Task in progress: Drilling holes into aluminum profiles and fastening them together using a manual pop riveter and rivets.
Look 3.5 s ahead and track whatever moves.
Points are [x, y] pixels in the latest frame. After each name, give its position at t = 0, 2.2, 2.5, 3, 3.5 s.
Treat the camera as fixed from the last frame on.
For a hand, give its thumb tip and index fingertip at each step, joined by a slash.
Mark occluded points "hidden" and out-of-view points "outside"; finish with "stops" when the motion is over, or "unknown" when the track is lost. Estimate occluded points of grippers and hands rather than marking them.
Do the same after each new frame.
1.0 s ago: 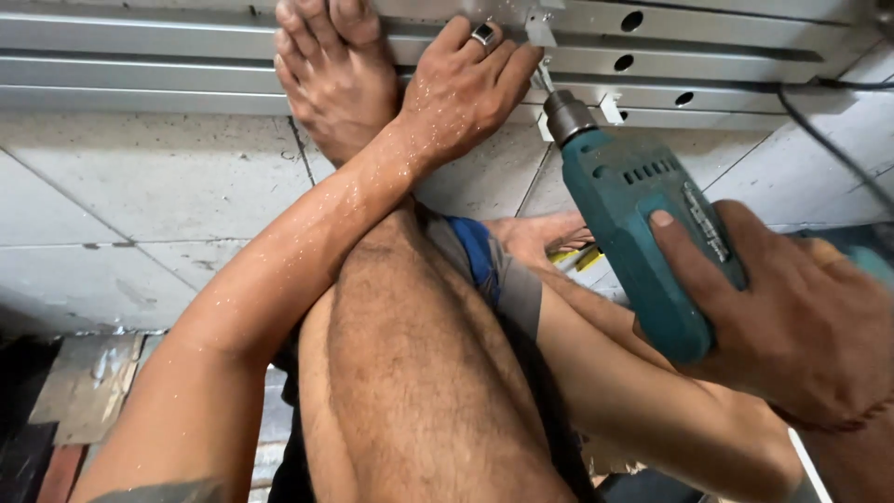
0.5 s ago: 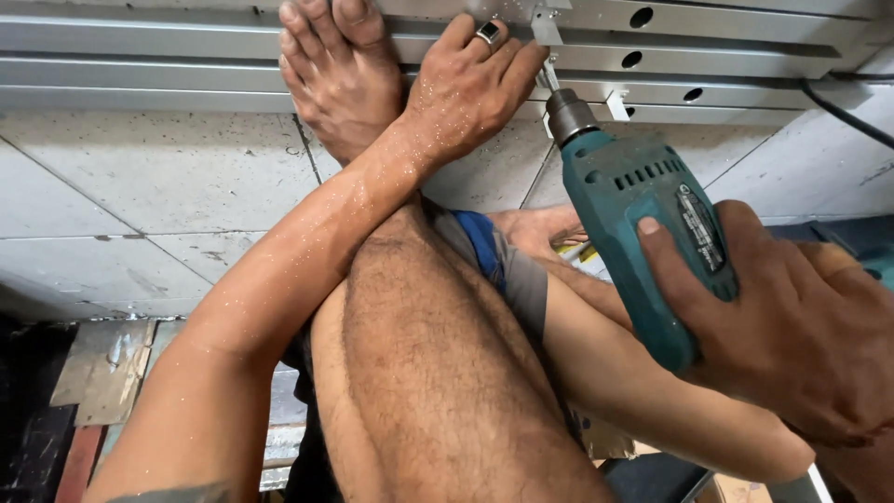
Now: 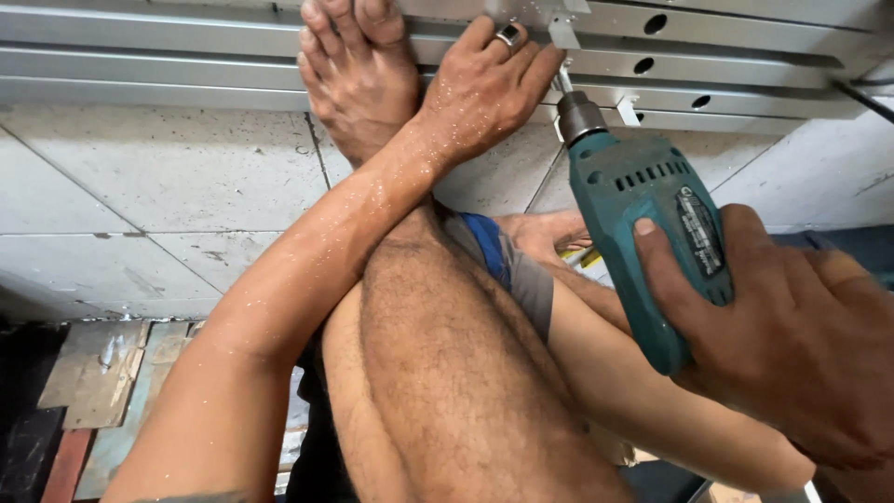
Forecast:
teal electric drill: [645, 235] [730, 243] [730, 233] [706, 227] [732, 208]
left hand: [433, 31]/[428, 14] [600, 87]/[578, 92] [576, 75]/[545, 102] [391, 34]/[398, 13] [595, 90]/[561, 109]
right hand: [669, 299]/[650, 228] [728, 339]/[768, 222] [724, 320]/[763, 215] [710, 310]/[741, 207] [710, 293]/[737, 147]

